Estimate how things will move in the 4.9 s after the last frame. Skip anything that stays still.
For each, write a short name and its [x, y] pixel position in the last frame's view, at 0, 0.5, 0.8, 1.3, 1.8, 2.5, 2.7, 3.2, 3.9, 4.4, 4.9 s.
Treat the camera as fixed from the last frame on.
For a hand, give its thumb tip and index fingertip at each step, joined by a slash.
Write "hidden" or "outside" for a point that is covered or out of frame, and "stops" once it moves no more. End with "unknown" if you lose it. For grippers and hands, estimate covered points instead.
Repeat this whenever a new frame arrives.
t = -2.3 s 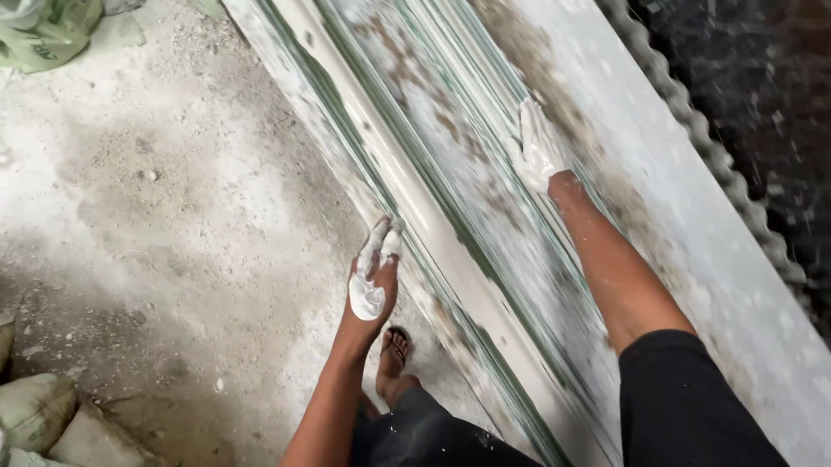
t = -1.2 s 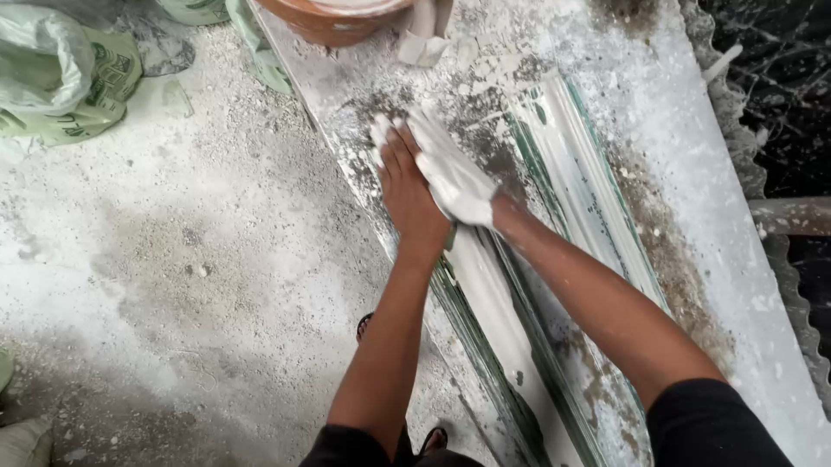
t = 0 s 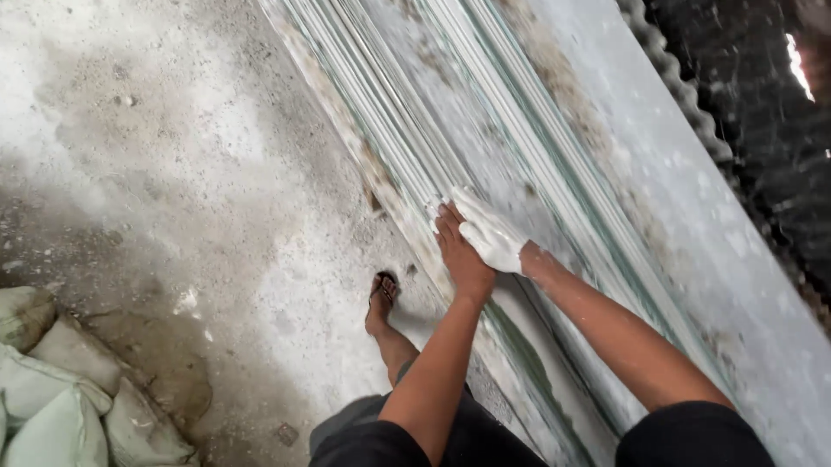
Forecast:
left hand: [488, 229]/[452, 204] [566, 410]/[527, 378] outside outside outside outside/[420, 417] [355, 369]/[361, 327] [285, 133]/[300, 124] outside outside outside
right hand: [464, 227]/[458, 196] [545, 425]/[537, 384] outside outside outside [543, 378]/[565, 343] [498, 276]/[518, 244] [394, 45]/[417, 14] outside outside outside

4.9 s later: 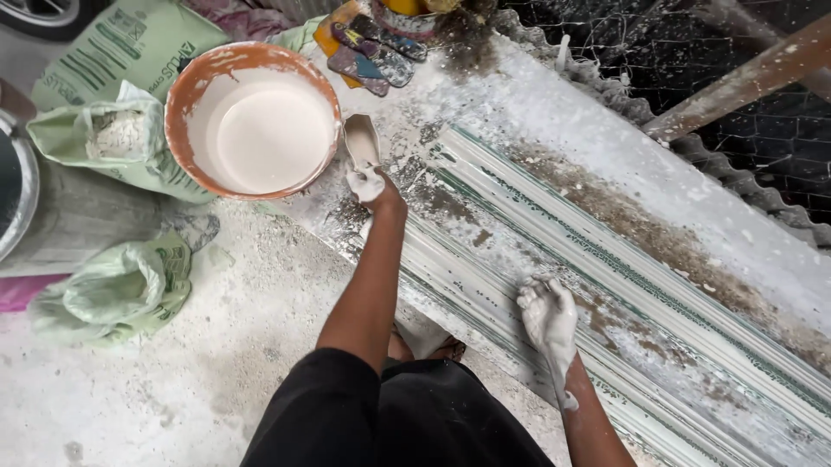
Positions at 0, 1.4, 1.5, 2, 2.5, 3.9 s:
plaster-coated plastic scoop: [362, 143] [279, 138] [280, 121] [412, 109] [430, 139] outside
left hand: [378, 157]/[358, 145] [247, 132]/[260, 134] [239, 116]/[257, 129] [375, 109]/[382, 97] [414, 138]/[399, 141] [787, 399]/[792, 378]
right hand: [553, 279]/[541, 277] [540, 280]/[533, 273] [546, 280]/[536, 274] [556, 317]/[546, 306] [567, 365]/[561, 353] outside

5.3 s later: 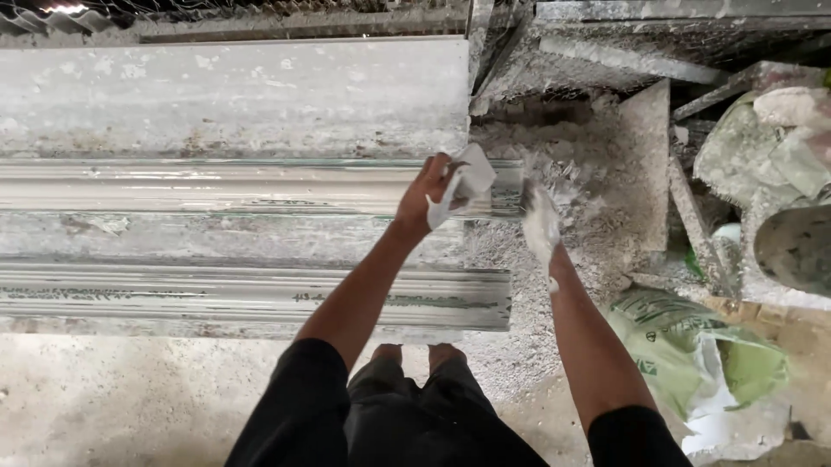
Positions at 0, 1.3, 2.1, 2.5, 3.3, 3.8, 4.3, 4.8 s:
plaster-coated plastic scoop: [470, 175] [329, 156] outside outside outside outside outside outside
left hand: [471, 193]/[464, 175] [324, 157]/[302, 134] outside outside outside outside outside outside
right hand: [544, 187]/[531, 178] [604, 190]/[599, 201] [144, 134]/[137, 137] outside outside outside outside outside

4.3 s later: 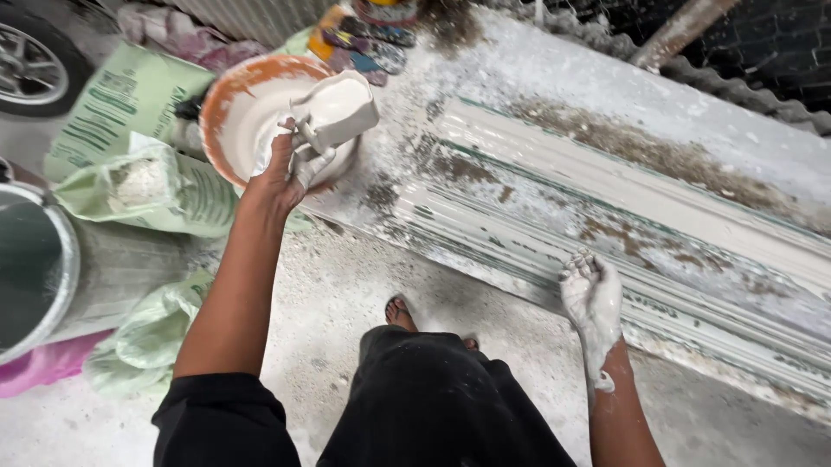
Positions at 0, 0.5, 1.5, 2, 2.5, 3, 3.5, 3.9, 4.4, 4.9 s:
plaster-coated plastic scoop: [335, 112] [427, 182] [587, 232] [746, 297] outside outside outside outside outside outside
left hand: [285, 118]/[306, 115] [396, 182]/[396, 169] [560, 217]/[548, 198] [697, 276]/[690, 257] outside outside outside outside outside outside
right hand: [596, 255]/[588, 256] [655, 329]/[652, 325] [748, 413]/[742, 398] outside outside outside outside outside outside outside

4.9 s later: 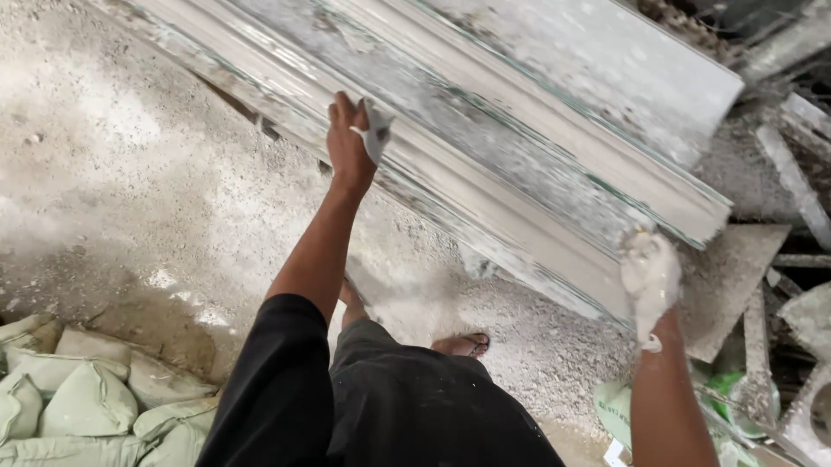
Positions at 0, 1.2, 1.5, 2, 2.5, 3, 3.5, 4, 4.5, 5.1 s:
plaster-coated plastic scoop: [375, 127] outside outside outside stops
left hand: [386, 131]/[367, 104] outside outside outside outside outside outside outside [557, 88]/[496, 73] outside/[780, 243]
right hand: [653, 235]/[640, 226] outside outside outside outside outside outside outside [525, 70]/[500, 43] outside

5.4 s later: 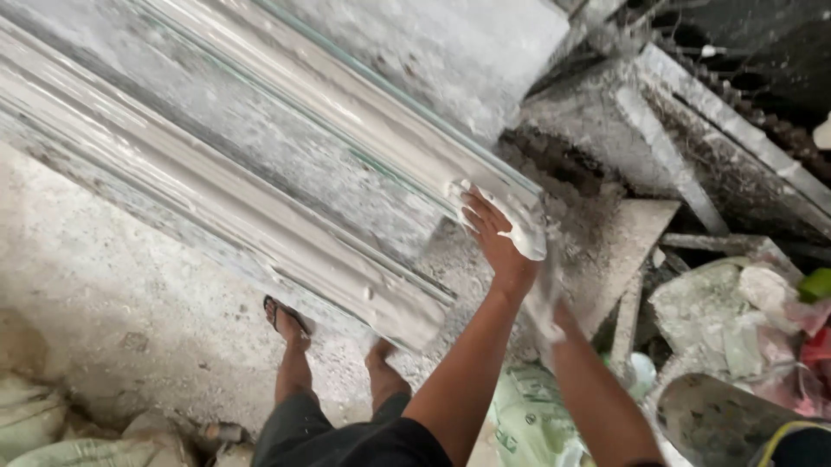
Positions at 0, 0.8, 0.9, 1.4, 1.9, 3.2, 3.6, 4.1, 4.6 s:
left hand: [535, 223]/[481, 193] [349, 285]/[375, 238] [322, 309]/[345, 256] [267, 274]/[292, 233] outside/[22, 191] outside outside outside outside
right hand: [535, 235]/[512, 214] [403, 72]/[401, 104] [435, 84]/[433, 87] [565, 227]/[545, 211] [411, 149]/[415, 124] outside outside outside outside

